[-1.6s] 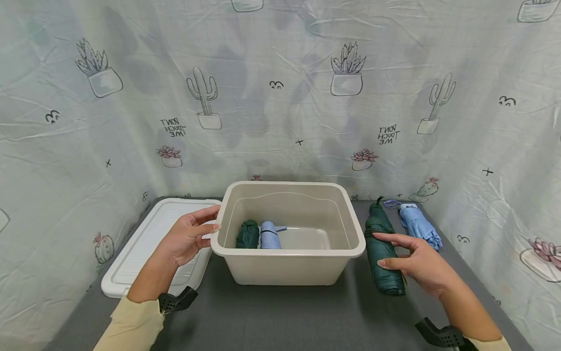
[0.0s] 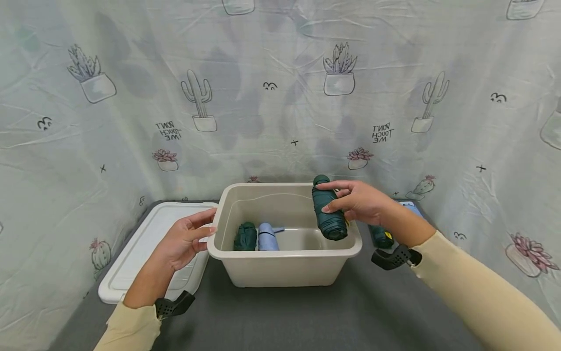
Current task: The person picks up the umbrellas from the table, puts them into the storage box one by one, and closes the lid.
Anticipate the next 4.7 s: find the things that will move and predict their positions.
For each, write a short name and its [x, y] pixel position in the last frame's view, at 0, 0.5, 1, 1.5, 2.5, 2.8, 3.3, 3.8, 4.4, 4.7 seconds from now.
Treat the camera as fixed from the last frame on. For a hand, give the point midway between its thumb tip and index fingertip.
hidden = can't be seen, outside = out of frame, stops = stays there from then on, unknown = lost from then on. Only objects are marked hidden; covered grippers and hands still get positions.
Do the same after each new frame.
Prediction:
dark green folded umbrella: [329, 209] [309, 217] [299, 227] [293, 236] [286, 240] stops
right hand: [320, 199] [296, 211] [284, 223] [279, 236] [278, 233] [280, 218] [290, 204] [303, 191] [337, 181] [357, 187]

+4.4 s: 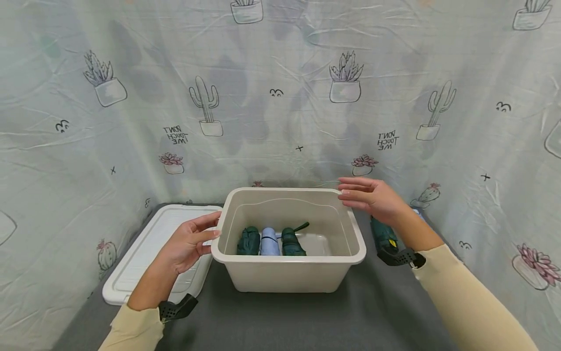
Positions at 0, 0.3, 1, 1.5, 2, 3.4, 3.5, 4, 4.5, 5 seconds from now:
right hand: [342, 187] [361, 192] [401, 213] [412, 222] [413, 224] [410, 230] stops

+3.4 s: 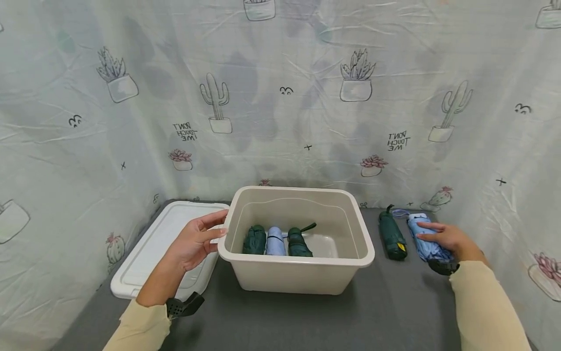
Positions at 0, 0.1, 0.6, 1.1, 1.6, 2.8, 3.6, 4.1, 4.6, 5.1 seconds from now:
right hand: [420, 232] [419, 232] [419, 232] [419, 232] [419, 232] [418, 234] [419, 238] [419, 231] [420, 224] [416, 220]

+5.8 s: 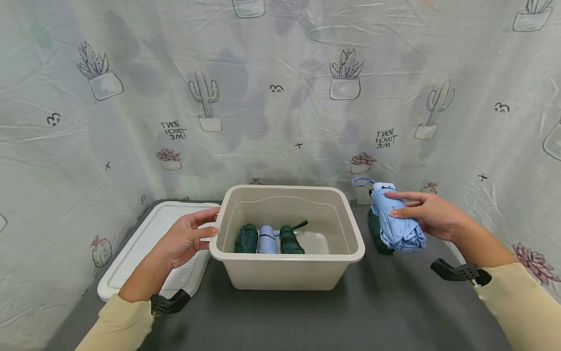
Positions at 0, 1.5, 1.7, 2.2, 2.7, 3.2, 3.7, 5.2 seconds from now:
light blue crumpled folded umbrella: [396, 219] [318, 220] [315, 223] [310, 231] [308, 236] [312, 240] stops
right hand: [388, 205] [307, 208] [302, 211] [297, 222] [295, 232] [303, 230] [302, 218] [359, 188]

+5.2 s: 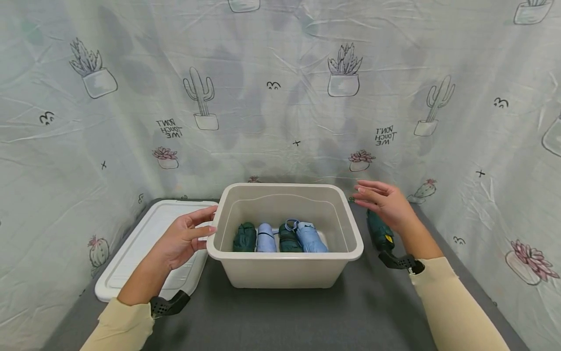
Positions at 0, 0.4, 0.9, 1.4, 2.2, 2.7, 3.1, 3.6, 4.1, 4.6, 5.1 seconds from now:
right hand: [358, 187] [371, 199] [378, 214] [374, 219] stops

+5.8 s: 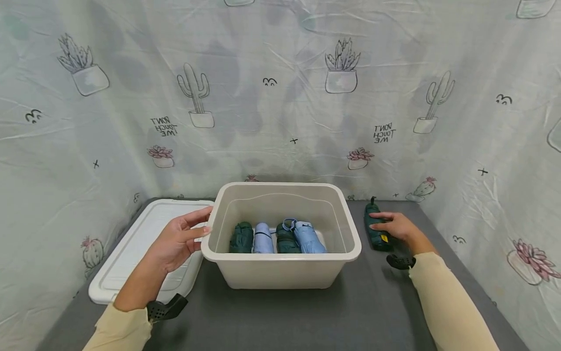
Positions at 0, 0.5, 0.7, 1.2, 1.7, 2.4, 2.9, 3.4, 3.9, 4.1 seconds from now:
dark green umbrella with yellow tag: [377, 227] [377, 227] [377, 227] [376, 226] [375, 228] [380, 232] [375, 226] [374, 216] [359, 206] [347, 203]
right hand: [369, 222] [370, 222] [369, 221] [366, 223] [366, 223] [371, 224] [365, 219] [364, 207] [349, 194] [336, 192]

